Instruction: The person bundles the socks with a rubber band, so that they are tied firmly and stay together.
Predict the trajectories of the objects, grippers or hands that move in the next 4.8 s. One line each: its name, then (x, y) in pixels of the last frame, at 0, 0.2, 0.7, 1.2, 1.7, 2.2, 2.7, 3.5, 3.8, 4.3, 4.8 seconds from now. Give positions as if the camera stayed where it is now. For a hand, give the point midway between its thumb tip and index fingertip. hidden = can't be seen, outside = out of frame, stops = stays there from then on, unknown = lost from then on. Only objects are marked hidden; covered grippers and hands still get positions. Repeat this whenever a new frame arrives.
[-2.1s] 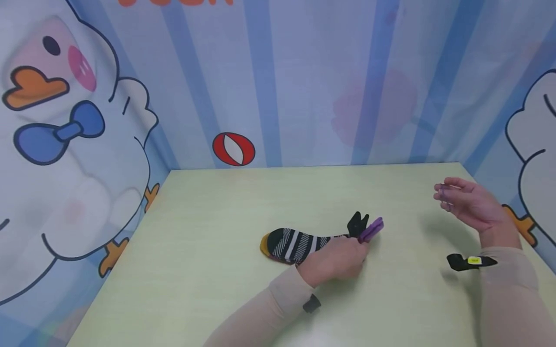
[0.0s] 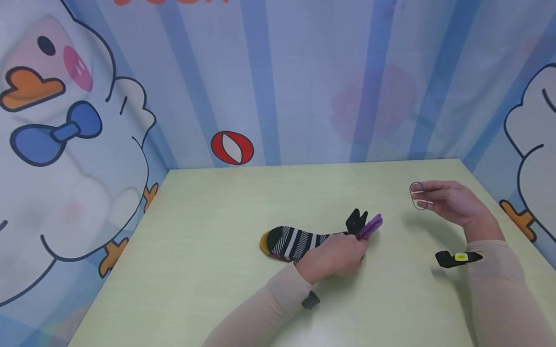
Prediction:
thin purple rubber band: (418, 196) (421, 193) (414, 202) (390, 213) (372, 221) (368, 221) (370, 221) (367, 235) (366, 239) (368, 240) (372, 242)
left hand: (358, 242) (358, 243) (357, 242) (356, 245) (355, 248) (359, 252) (352, 249) (349, 251) (351, 246) stops
right hand: (407, 189) (408, 186) (396, 194) (377, 208) (360, 214) (355, 217) (357, 217) (356, 229) (356, 233) (357, 236) (359, 227)

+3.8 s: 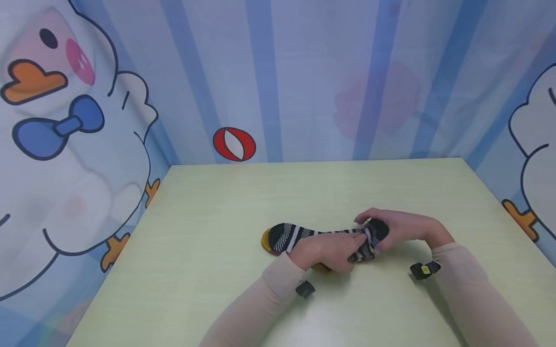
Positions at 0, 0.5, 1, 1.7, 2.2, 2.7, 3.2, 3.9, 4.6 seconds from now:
stack of patterned socks: (329, 242) (329, 242) (330, 242) (330, 246) (331, 251) stops
thin purple rubber band: (367, 237) (370, 238) (373, 240) hidden hidden hidden (368, 225) (371, 242) (386, 227)
left hand: (352, 244) (353, 245) (355, 243) (356, 246) (356, 251) (353, 239) (345, 237) stops
right hand: (358, 231) (358, 234) (361, 225) (362, 213) (352, 218) (346, 219) (356, 217) (370, 249) (395, 219)

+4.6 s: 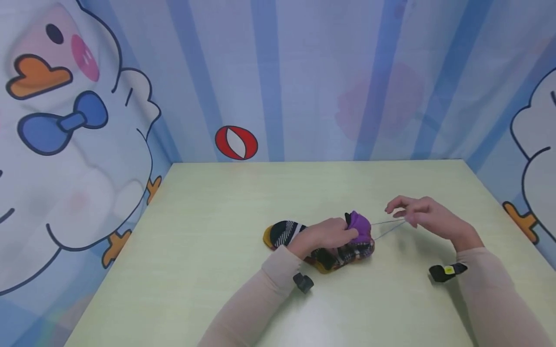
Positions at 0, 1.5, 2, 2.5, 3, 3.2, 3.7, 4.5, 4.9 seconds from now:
thin purple rubber band: (387, 227) (374, 257) (373, 242) (376, 225) (371, 205) (368, 208) (365, 213) stops
left hand: (344, 233) (353, 230) (349, 233) (348, 226) (345, 218) (346, 219) (350, 218) (348, 211) (351, 222)
right hand: (396, 220) (365, 253) (377, 244) (381, 212) (366, 190) (366, 189) (349, 211) (350, 213) (353, 210)

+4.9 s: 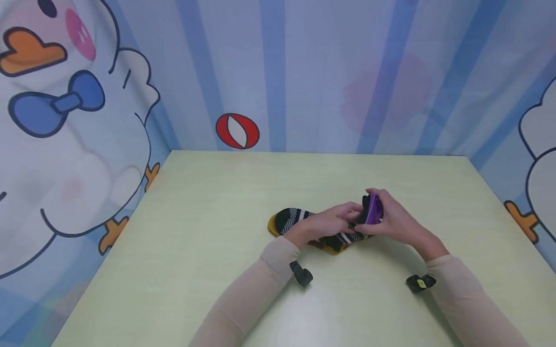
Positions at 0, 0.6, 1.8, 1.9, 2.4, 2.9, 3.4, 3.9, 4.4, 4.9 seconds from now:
stack of patterned socks: (334, 239) (336, 238) (339, 234) (339, 234) (340, 234) (341, 233) (342, 217) stops
thin purple rubber band: (370, 208) (374, 209) (381, 227) (382, 227) (384, 227) (384, 227) (382, 220) (382, 218) stops
left hand: (353, 217) (352, 218) (351, 221) (351, 221) (353, 223) (354, 221) (346, 219) (334, 213) (332, 212) (320, 210)
right hand: (355, 205) (362, 204) (369, 223) (372, 224) (373, 225) (372, 221) (378, 213) (379, 212) stops

